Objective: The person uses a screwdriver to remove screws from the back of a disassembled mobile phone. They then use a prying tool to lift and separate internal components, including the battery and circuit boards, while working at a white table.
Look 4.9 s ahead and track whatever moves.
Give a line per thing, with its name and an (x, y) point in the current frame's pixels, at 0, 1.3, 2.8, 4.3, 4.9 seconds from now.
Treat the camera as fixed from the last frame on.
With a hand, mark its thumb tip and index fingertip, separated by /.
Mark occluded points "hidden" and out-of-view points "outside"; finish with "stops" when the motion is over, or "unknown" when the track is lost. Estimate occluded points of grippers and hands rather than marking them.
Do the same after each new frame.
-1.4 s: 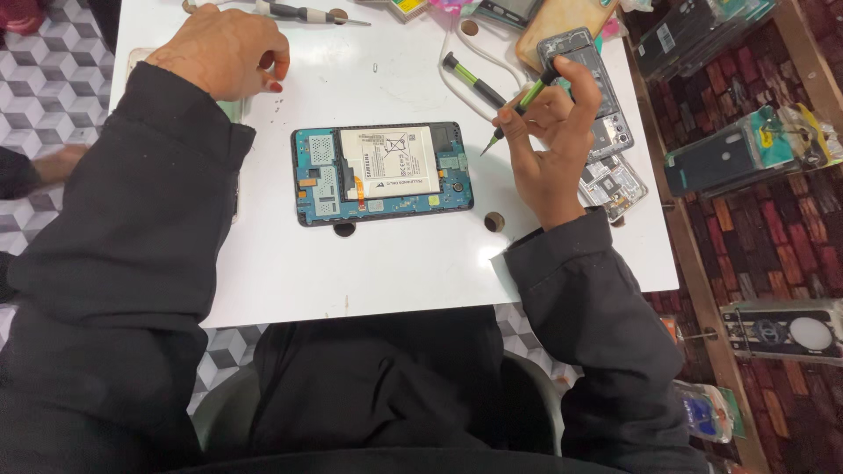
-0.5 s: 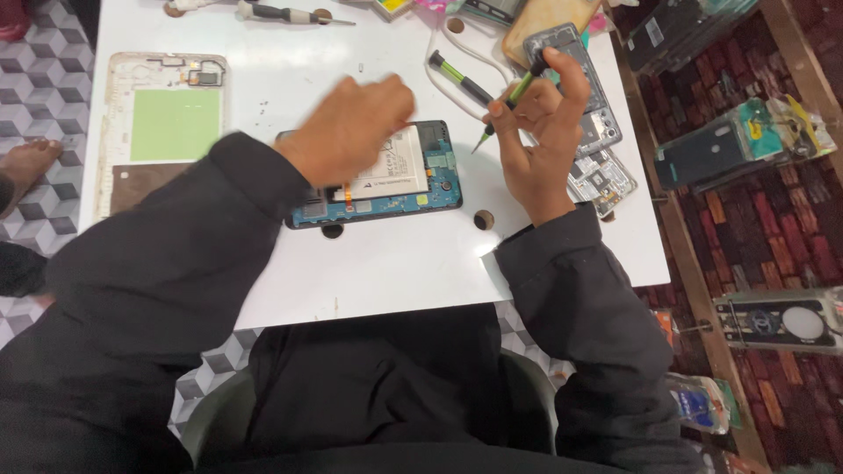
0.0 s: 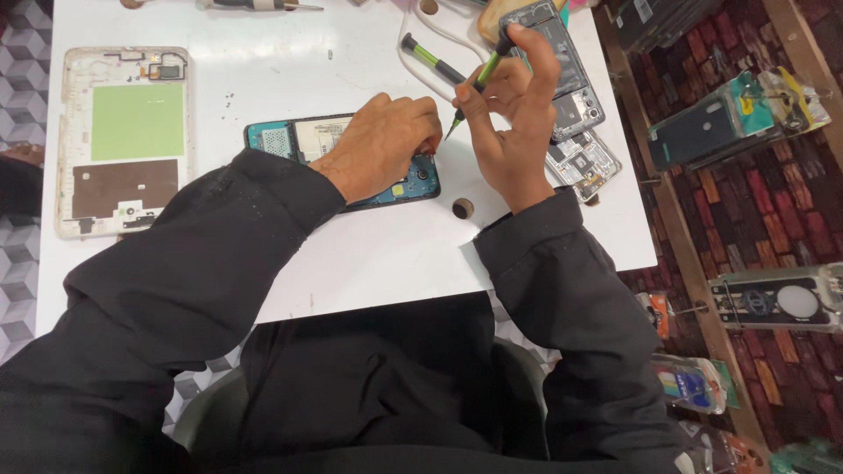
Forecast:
green and black precision screwdriver: (479, 82) (470, 90) (470, 94) (479, 95) (488, 96)
left hand: (414, 144)/(427, 151) (396, 154)/(427, 149) (403, 162)/(426, 154) (403, 166)/(428, 154) (397, 165)/(424, 158)
right hand: (459, 89)/(516, 40) (448, 104)/(500, 51) (450, 104)/(501, 55) (460, 99)/(511, 54) (476, 97)/(510, 51)

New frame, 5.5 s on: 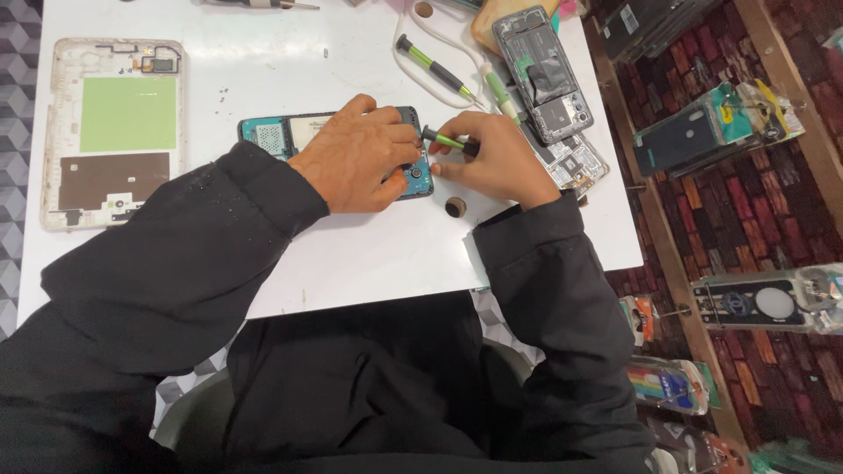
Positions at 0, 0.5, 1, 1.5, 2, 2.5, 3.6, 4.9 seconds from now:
green and black precision screwdriver: (450, 142) (446, 140) (457, 113) (452, 120) (449, 134) (449, 135) (475, 92) (456, 111)
left hand: (400, 177)/(407, 164) (397, 172)/(404, 165) (389, 170)/(413, 157) (378, 166)/(417, 155) (378, 165)/(415, 158) (372, 164)/(412, 158) stops
right hand: (437, 173)/(439, 154) (440, 161)/(441, 154) (442, 126)/(444, 120) (433, 130)/(448, 103) (429, 149)/(446, 109) (432, 150)/(445, 103) (482, 91)/(532, 36) (436, 111)/(486, 70)

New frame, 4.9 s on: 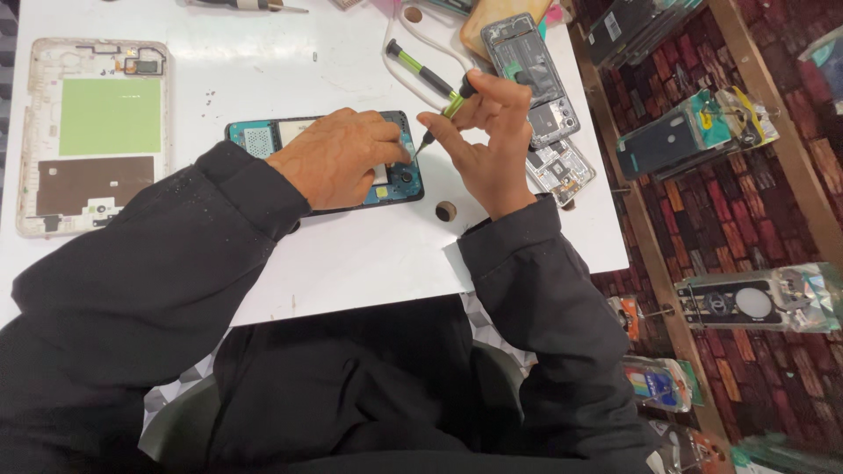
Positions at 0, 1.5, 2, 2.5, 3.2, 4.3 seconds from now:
green and black precision screwdriver: (447, 115) (441, 109) (445, 108) (449, 105) (499, 20) hidden
right hand: (427, 114)/(476, 74) (435, 107)/(467, 76) (441, 103)/(477, 78) (447, 98)/(483, 75) (489, 10)/outside unknown

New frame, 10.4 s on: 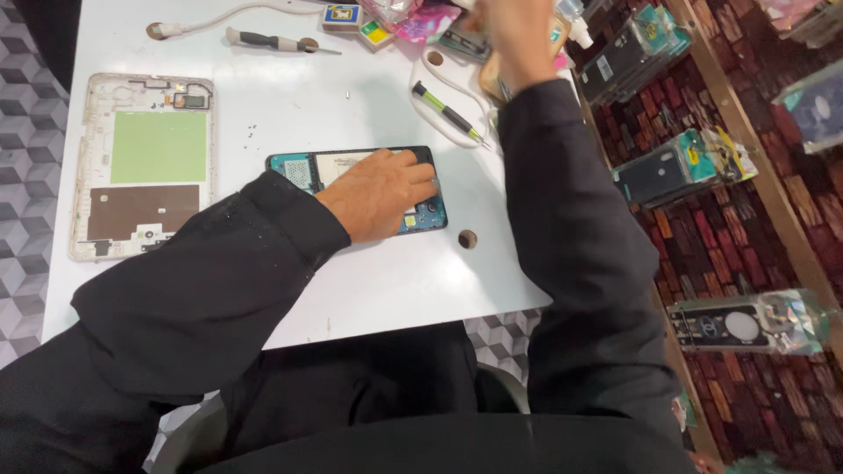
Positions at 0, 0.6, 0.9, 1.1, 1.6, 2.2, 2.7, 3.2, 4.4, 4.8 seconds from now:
green and black precision screwdriver: hidden (499, 108) (489, 117) (476, 130) (470, 135) (463, 145) (464, 145) (470, 59) (428, 16) (424, 26)
right hand: outside (476, 130)/(542, 68) (458, 140)/(527, 76) (446, 155)/(510, 83) (444, 165)/(494, 93) (451, 163)/(483, 110) (455, 153)/(487, 107) (463, 67)/(473, 34) (440, 35)/(428, 6) (438, 31)/(428, 10)

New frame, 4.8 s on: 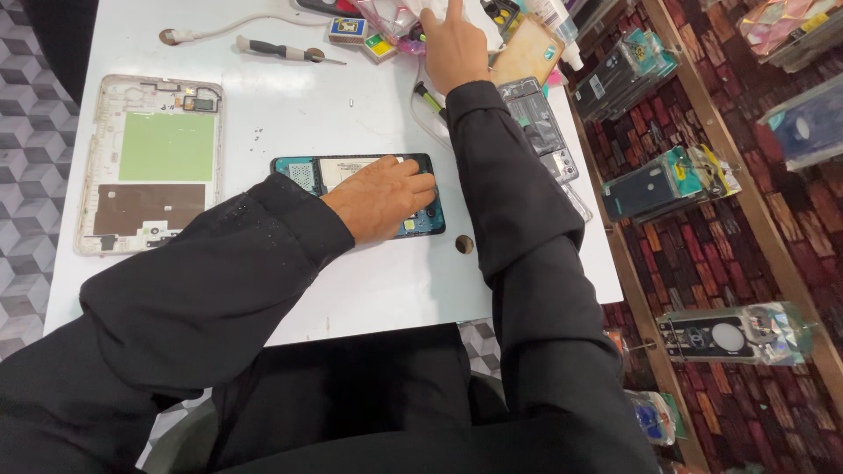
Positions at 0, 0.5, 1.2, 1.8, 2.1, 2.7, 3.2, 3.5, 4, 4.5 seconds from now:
green and black precision screwdriver: (424, 37) (484, 76) (477, 114) (470, 110) (457, 113) (439, 119) (370, 140) (329, 147) (320, 148) (316, 140)
left hand: (396, 210)/(418, 202) (393, 204)/(427, 193) (231, 127)/(226, 113) (247, 159)/(241, 143) (251, 159)/(242, 146) (248, 162)/(242, 144) (244, 150)/(239, 138) (240, 147)/(239, 137) (242, 158)/(237, 141) (242, 152)/(234, 141)
right hand: (438, 42)/(429, 22) (485, 56)/(475, 68) (489, 98)/(481, 92) (447, 126)/(507, 74) (434, 130)/(494, 76) (415, 138)/(475, 86) (350, 163)/(399, 100) (320, 170)/(344, 109) (311, 171)/(328, 110) (310, 164)/(323, 103)

